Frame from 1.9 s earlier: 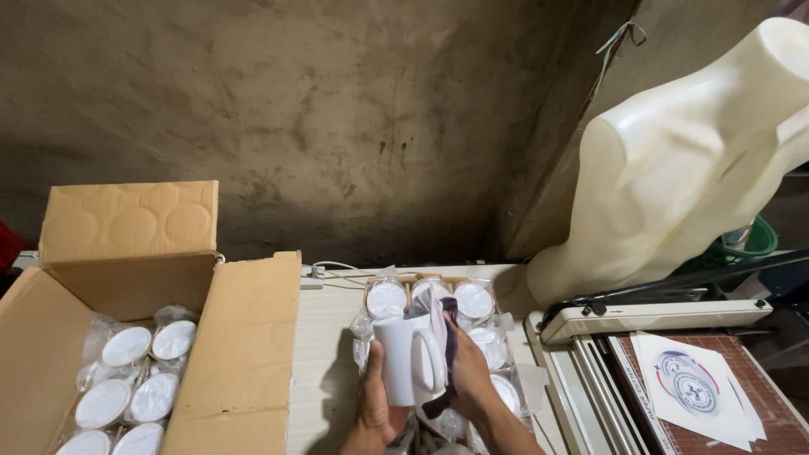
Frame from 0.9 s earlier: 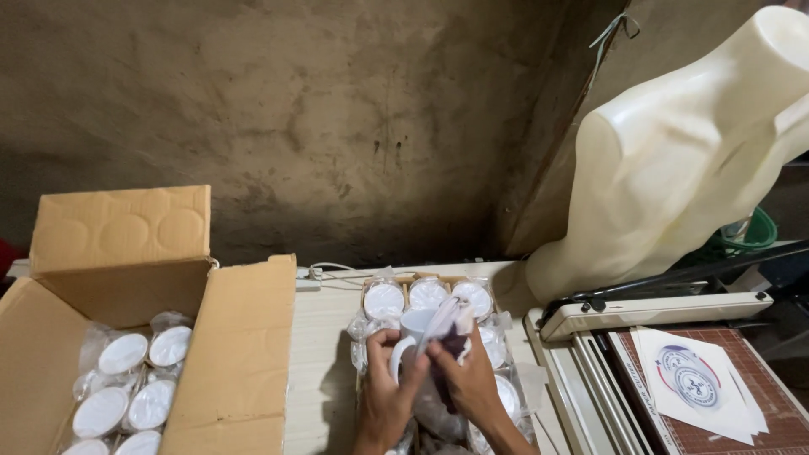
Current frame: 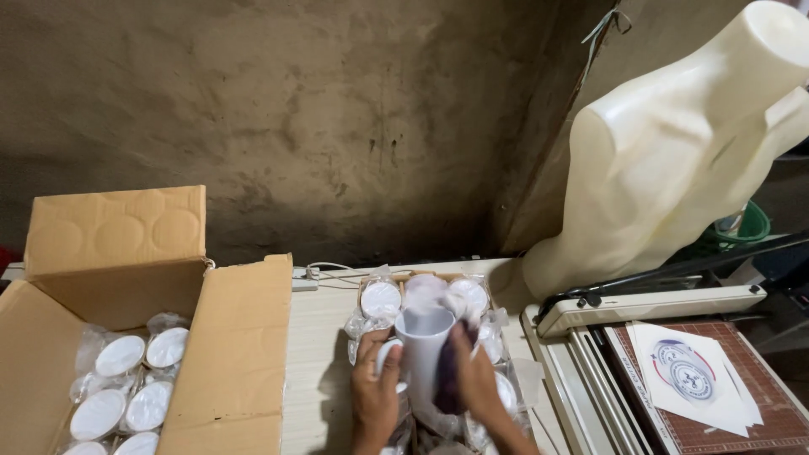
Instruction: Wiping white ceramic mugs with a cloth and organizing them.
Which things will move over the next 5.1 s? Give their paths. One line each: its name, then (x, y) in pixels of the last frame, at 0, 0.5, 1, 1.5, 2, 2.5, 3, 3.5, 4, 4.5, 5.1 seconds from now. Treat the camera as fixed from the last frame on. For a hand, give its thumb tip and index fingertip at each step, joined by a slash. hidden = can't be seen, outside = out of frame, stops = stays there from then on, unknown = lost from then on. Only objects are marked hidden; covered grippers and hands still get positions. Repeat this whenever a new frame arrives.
white ceramic mug: (423, 348) (424, 335) (432, 355) (405, 342) (394, 354) (429, 366) (423, 339) (412, 359) (417, 350) (421, 357) (422, 341)
purple and white cloth: (449, 360) (447, 394) (468, 346) (490, 362) (411, 358) (446, 381) (473, 330) (465, 333) (457, 342) (466, 353) (433, 381)
left hand: (396, 345)/(401, 344) (371, 325)/(369, 318) (399, 351)/(402, 332) (383, 339)/(385, 327) (384, 350)/(386, 335) (433, 383)/(426, 380) (394, 331)/(412, 316) (381, 338)/(429, 330) (386, 327)/(421, 330) (404, 341)/(413, 318) (403, 322)/(410, 307)
right hand: (458, 329)/(455, 313) (469, 355)/(448, 354) (463, 304)/(451, 307) (488, 330)/(486, 324) (424, 380)/(430, 333) (431, 422)/(427, 404) (436, 356)/(439, 359) (440, 334)/(451, 307) (446, 431)/(446, 381) (426, 423)/(411, 374) (417, 402)/(413, 348)

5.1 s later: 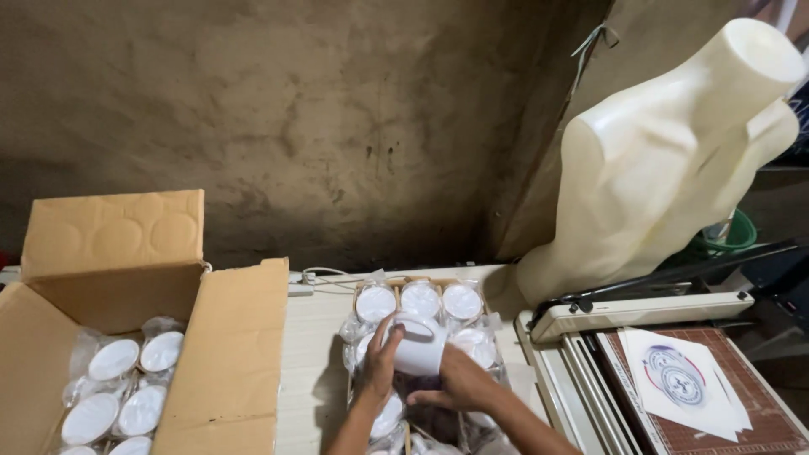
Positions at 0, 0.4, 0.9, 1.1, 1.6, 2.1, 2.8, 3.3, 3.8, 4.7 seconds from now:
white ceramic mug: (416, 345) (435, 339) (443, 338) (446, 343) (453, 344) (453, 345) (445, 337) (445, 339) (448, 343) (455, 334)
purple and white cloth: (427, 384) (432, 370) (435, 370) (439, 375) (446, 383) (452, 384) (450, 379) (445, 378) (443, 384) (472, 357)
left hand: (398, 326)/(405, 312) (424, 322)/(422, 304) (434, 323)/(433, 302) (437, 329)/(436, 307) (443, 333)/(440, 315) (439, 326)/(441, 315) (429, 324)/(432, 309) (428, 325)/(433, 310) (438, 317)/(434, 307) (448, 340)/(429, 302)
right hand: (411, 405)/(407, 351) (418, 373)/(422, 347) (423, 371)/(433, 336) (426, 376)/(438, 337) (445, 370)/(438, 353) (443, 387)/(437, 357) (447, 369)/(432, 345) (447, 364)/(433, 342) (448, 366)/(436, 332) (462, 370)/(442, 334)

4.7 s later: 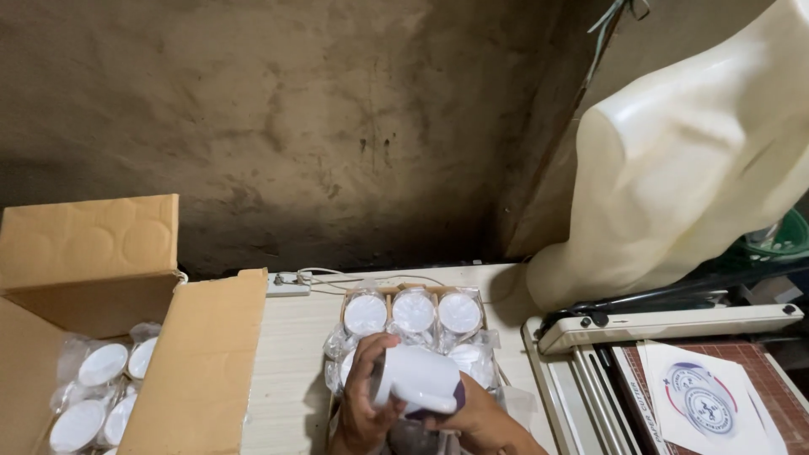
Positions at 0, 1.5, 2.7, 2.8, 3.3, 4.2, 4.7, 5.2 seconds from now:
white ceramic mug: (418, 380) (428, 395) (434, 417) (433, 420) (406, 371) (417, 384) (444, 367) (425, 386)
purple and white cloth: (442, 404) outside (469, 407) (459, 410) (425, 391) (458, 369) (486, 429) (469, 399)
left hand: (406, 391)/(392, 336) (417, 403)/(404, 356) (417, 420)/(419, 366) (421, 415)/(425, 360) (375, 369)/(410, 360) (390, 378)/(394, 340) (426, 407)/(402, 350) (394, 384)/(399, 377)
right hand: (425, 425)/(412, 370) (448, 412)/(434, 383) (436, 390)/(459, 392) (429, 388)/(450, 389) (432, 432)/(419, 417) (464, 373)/(463, 344) (484, 366)/(457, 349) (464, 364)/(451, 356)

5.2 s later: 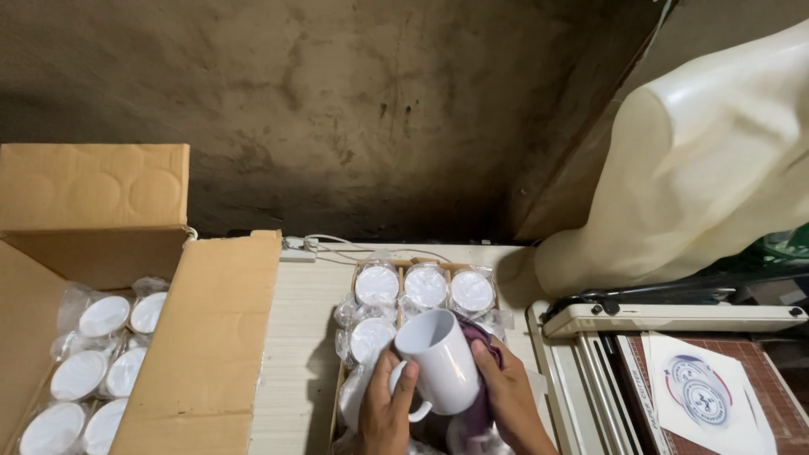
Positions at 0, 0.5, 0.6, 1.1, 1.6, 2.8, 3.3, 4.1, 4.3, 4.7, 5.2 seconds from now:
white ceramic mug: (437, 363) (410, 338) (424, 346) (422, 351) (392, 348) (485, 344) (486, 388) (508, 385) (512, 380) (501, 358) (501, 328)
purple and white cloth: (480, 379) (444, 331) (459, 360) (462, 357) (442, 416) (461, 287) stops
clear plastic bag: hidden hidden hidden hidden hidden (439, 393) (415, 371) (415, 340) (419, 330) (421, 344) (424, 348)
left hand: (408, 359)/(412, 352) (405, 355)/(409, 358) (411, 361)/(411, 363) (402, 359)/(405, 372) (337, 338)/(357, 330) (425, 374)/(426, 362) (397, 334)/(391, 339) (364, 305)/(361, 302) (361, 314)/(346, 301) (397, 330)/(399, 330) (397, 310)/(412, 308)
right hand: (478, 345)/(463, 335) (437, 360)/(441, 322) (457, 329)/(450, 314) (456, 350)/(461, 311) (444, 395)/(433, 372) (509, 322)/(491, 313) (511, 355)/(467, 321) (535, 352)/(476, 319) (544, 338)/(482, 318) (527, 317)/(480, 325) (555, 322)/(511, 297)

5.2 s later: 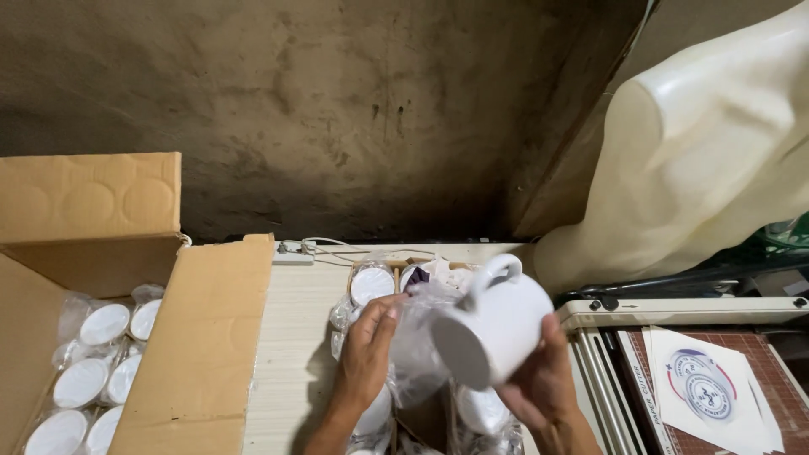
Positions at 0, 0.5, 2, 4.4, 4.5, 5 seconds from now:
white ceramic mug: (493, 326) (455, 354) (458, 323) (429, 360) (428, 358) (415, 354)
clear plastic bag: (417, 348) (417, 358) (449, 336) (430, 360) (434, 361) (412, 357)
left hand: (390, 310)/(405, 309) (388, 316)/(409, 306) (461, 421)/(453, 409) (390, 425)/(431, 411) (389, 375)/(432, 369) (377, 343)/(412, 335)
right hand: (545, 319)/(504, 295) (491, 370)/(481, 318) (488, 343)/(493, 329) (449, 322)/(458, 315) (467, 303)/(468, 307) (403, 417)/(420, 364)

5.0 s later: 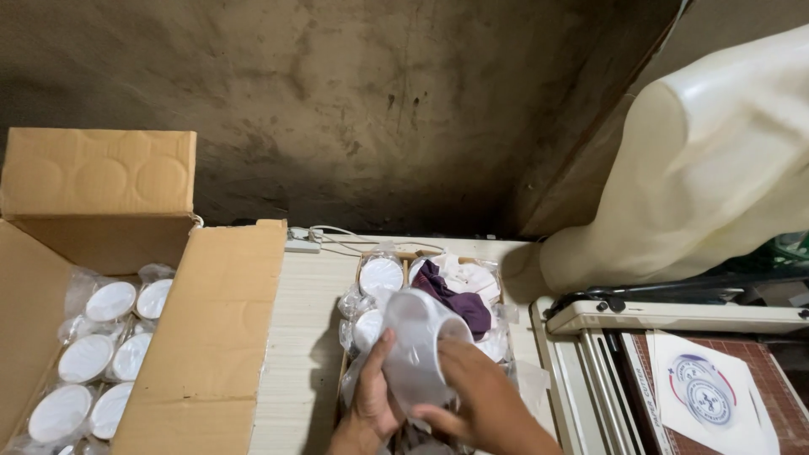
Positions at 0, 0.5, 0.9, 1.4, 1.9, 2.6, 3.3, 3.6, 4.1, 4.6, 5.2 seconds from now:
white ceramic mug: (423, 348) (432, 339) (443, 389) (449, 412) (450, 407) (438, 397) (434, 397) hidden hidden hidden hidden
clear plastic bag: (421, 350) (429, 336) (443, 389) (452, 414) (454, 413) (441, 402) (436, 402) hidden hidden hidden hidden
white ceramic mug: (487, 401) (487, 401) (487, 401) (487, 401) (492, 393) (487, 396) (503, 384) (481, 359) (419, 352) (434, 369) (493, 322)
clear plastic bag: (487, 404) (487, 404) (487, 404) (487, 404) (492, 394) (483, 396) (500, 382) (489, 359) (431, 364) (434, 374) (443, 390)
left hand: (386, 334)/(419, 328) (428, 346)/(405, 295) (432, 419)/(460, 361) (428, 428)/(464, 396) (427, 429)/(470, 402) (435, 437)/(451, 398) (425, 369)/(426, 356) (448, 400)/(448, 331) (379, 333)/(416, 322) (380, 334)/(401, 335) (434, 374)/(447, 369)
right hand: (412, 409)/(429, 357) (460, 321)/(456, 297) (441, 428)/(439, 349) (497, 395)/(503, 363) (491, 432)/(489, 364) (469, 425)/(480, 365) (502, 404)/(515, 344) (524, 350)/(496, 330) (512, 354)/(510, 345) (477, 360)/(457, 376) (557, 329)/(538, 359)

